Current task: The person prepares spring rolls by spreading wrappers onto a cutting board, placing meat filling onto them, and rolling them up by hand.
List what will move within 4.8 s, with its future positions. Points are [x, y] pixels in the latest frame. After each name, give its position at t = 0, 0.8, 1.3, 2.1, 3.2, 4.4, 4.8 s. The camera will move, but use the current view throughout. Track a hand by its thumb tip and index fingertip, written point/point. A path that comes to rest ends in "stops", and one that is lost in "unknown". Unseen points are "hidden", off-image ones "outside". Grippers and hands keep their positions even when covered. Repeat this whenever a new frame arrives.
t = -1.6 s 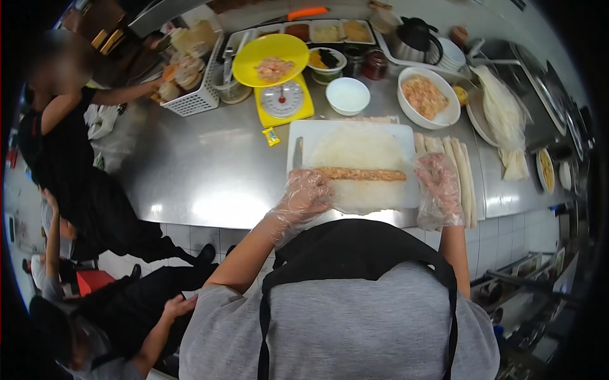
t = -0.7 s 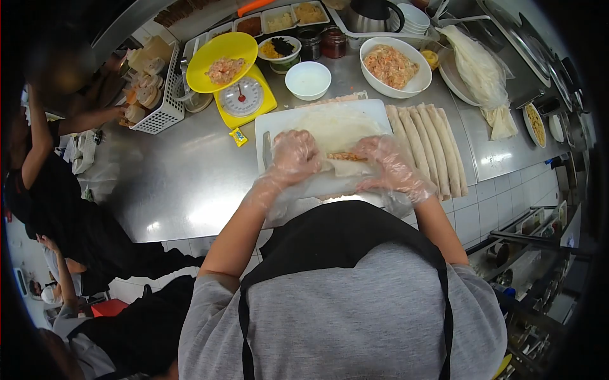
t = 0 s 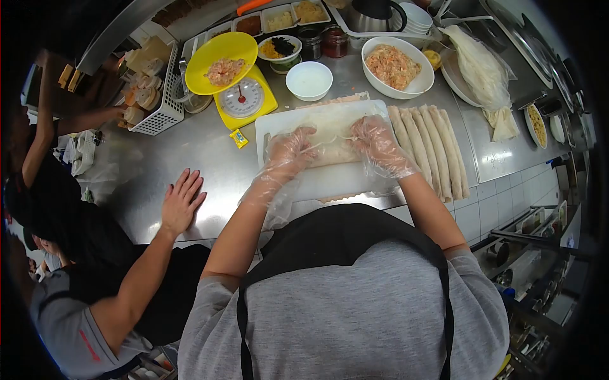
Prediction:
spring roll (wrapper with meat filling): [335, 151] [337, 150] [336, 150] [330, 155] [339, 155] [336, 173] [333, 173]
left hand: [316, 158]/[313, 133] [335, 162]/[336, 133] [360, 157]/[364, 127] [319, 167]/[321, 138] [304, 171]/[301, 140] [303, 186]/[304, 169] [301, 187]/[304, 165]
right hand: [353, 146]/[360, 137] [348, 166]/[343, 145] [374, 157]/[373, 144] [329, 163]/[325, 150] [379, 161]/[379, 145] [367, 172]/[371, 164] [302, 97]/[307, 84]

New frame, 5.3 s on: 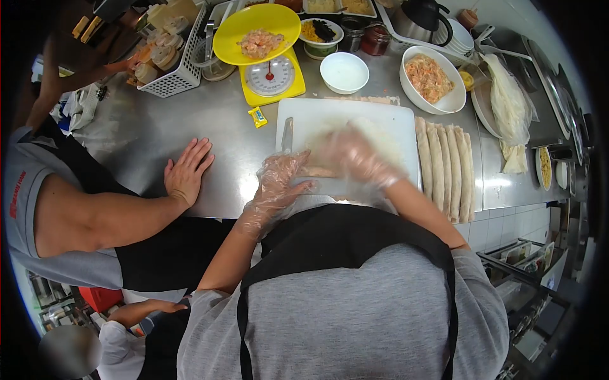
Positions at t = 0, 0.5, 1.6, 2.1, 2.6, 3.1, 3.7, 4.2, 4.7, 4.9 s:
spring roll (wrapper with meat filling): [348, 173] [350, 171] [355, 175] [354, 173] [355, 173] [358, 174] [354, 174] [356, 176] [357, 167] [361, 164]
left hand: [307, 183]/[307, 153] [311, 178]/[306, 146] [321, 176]/[317, 143] [321, 176]/[317, 143] [321, 175]/[316, 143] [320, 177]/[315, 145] [324, 184]/[329, 146] [325, 180]/[340, 151] [317, 165]/[321, 152] [335, 174]/[351, 160]
right hand: [329, 158]/[321, 144] [325, 161]/[313, 146] [333, 156]/[339, 127] [381, 116]/[373, 110] [371, 100]/[369, 94] [412, 180]/[414, 169] [369, 145]/[374, 123] [381, 185]/[383, 172] [394, 177]/[392, 167] [383, 174]/[378, 164]

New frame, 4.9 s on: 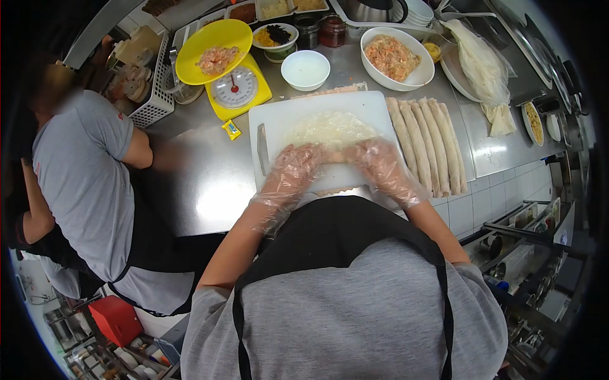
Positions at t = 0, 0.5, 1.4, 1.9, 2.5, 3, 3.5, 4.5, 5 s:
spring roll (wrapper with meat filling): [335, 155] [334, 160] [327, 142] [325, 136] [327, 128] [330, 118] [329, 147] [341, 108] [346, 100]
left hand: [312, 170]/[324, 153] [295, 173]/[303, 161] [295, 152]/[299, 139] [289, 145]/[292, 133] [300, 136]/[304, 125] [315, 127]/[313, 114] [315, 152]/[313, 140] [357, 118]/[353, 101] [368, 111]/[364, 90]
right hand: [360, 161]/[353, 151] [374, 169]/[367, 154] [360, 152]/[354, 135] [369, 140]/[364, 127] [355, 136]/[351, 122] [349, 123]/[344, 108] [347, 151]/[339, 138] [368, 106]/[371, 69] [363, 135]/[364, 91]

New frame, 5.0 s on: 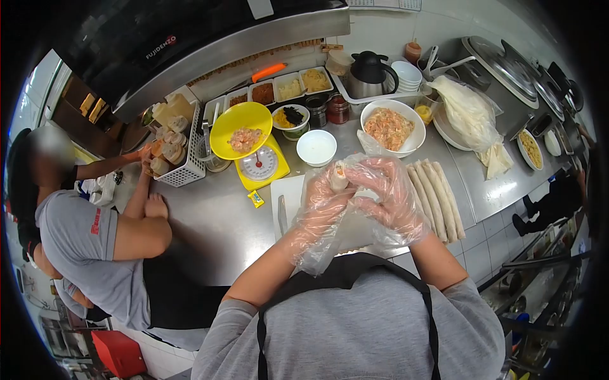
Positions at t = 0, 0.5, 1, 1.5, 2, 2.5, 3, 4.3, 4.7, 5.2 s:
spring roll (wrapper with meat filling): [340, 179] [338, 184] [329, 179] [340, 148] [335, 179] [337, 188] [339, 192] [482, 172] [458, 197] [458, 197]
left hand: [358, 184]/[355, 168] [358, 190]/[355, 170] [356, 178]/[345, 173] [298, 173]/[308, 163] [354, 204]/[346, 185] [356, 200]/[352, 180] [361, 206]/[360, 180] [383, 128]/[374, 118] [367, 141]/[360, 133] [355, 151]/[347, 143]
right hand: [353, 203]/[350, 172] [353, 194]/[349, 176] [380, 176]/[369, 155] [370, 126]/[340, 125] [330, 189]/[329, 167] [343, 219]/[342, 192] [347, 199]/[343, 183] [473, 176]/[475, 169] [476, 146]/[482, 141] [487, 84]/[487, 84]

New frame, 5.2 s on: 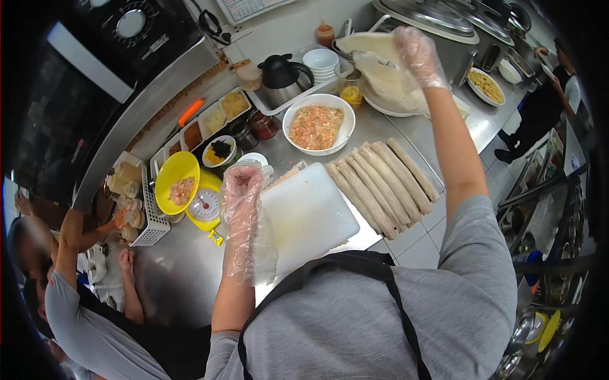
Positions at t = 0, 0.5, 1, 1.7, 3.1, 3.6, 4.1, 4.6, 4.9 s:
thin round spring roll wrappers: [383, 49] [281, 208] [270, 230] [271, 233] [271, 233] [254, 244] [317, 209] [475, 100] [443, 104]
left hand: [263, 177]/[252, 172] [241, 209]/[242, 190] [250, 235]/[237, 219] [234, 230]/[223, 215] [202, 237]/[196, 225] [222, 235]/[217, 222] [241, 227]/[231, 207] [241, 235]/[230, 221] [263, 231]/[238, 205]
right hand: [402, 38]/[403, 38] [278, 152]/[280, 149] [282, 265]/[269, 235] [283, 211]/[272, 192] [346, 188]/[349, 183] [370, 155]/[369, 146] [326, 179]/[334, 177] [464, 63]/[469, 61] [425, 64]/[424, 52]

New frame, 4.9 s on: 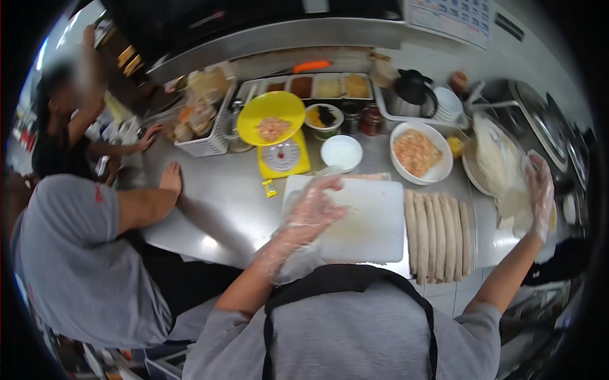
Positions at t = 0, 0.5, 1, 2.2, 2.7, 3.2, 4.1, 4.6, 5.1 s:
thin round spring roll wrappers: [523, 204] [336, 202] [328, 205] [346, 214] [356, 216] [345, 223] stops
portion of pink meat filling: [273, 128] [273, 128] [273, 128] [273, 128] [273, 128] [273, 128] [273, 128] [281, 128] [359, 216]
left hand: [345, 214]/[337, 177] [338, 240]/[323, 173] [301, 185]/[300, 176] [332, 243]/[333, 215] [327, 201]/[329, 192] [319, 193]/[312, 188] [322, 214]/[319, 196] stops
right hand: [530, 166]/[534, 156] [318, 173]/[321, 159] [351, 223]/[357, 210] [366, 231]/[367, 221] [390, 218]/[392, 204] [371, 197]/[376, 192] [285, 149]/[287, 126] [274, 141]/[279, 130] [385, 154]/[400, 136]

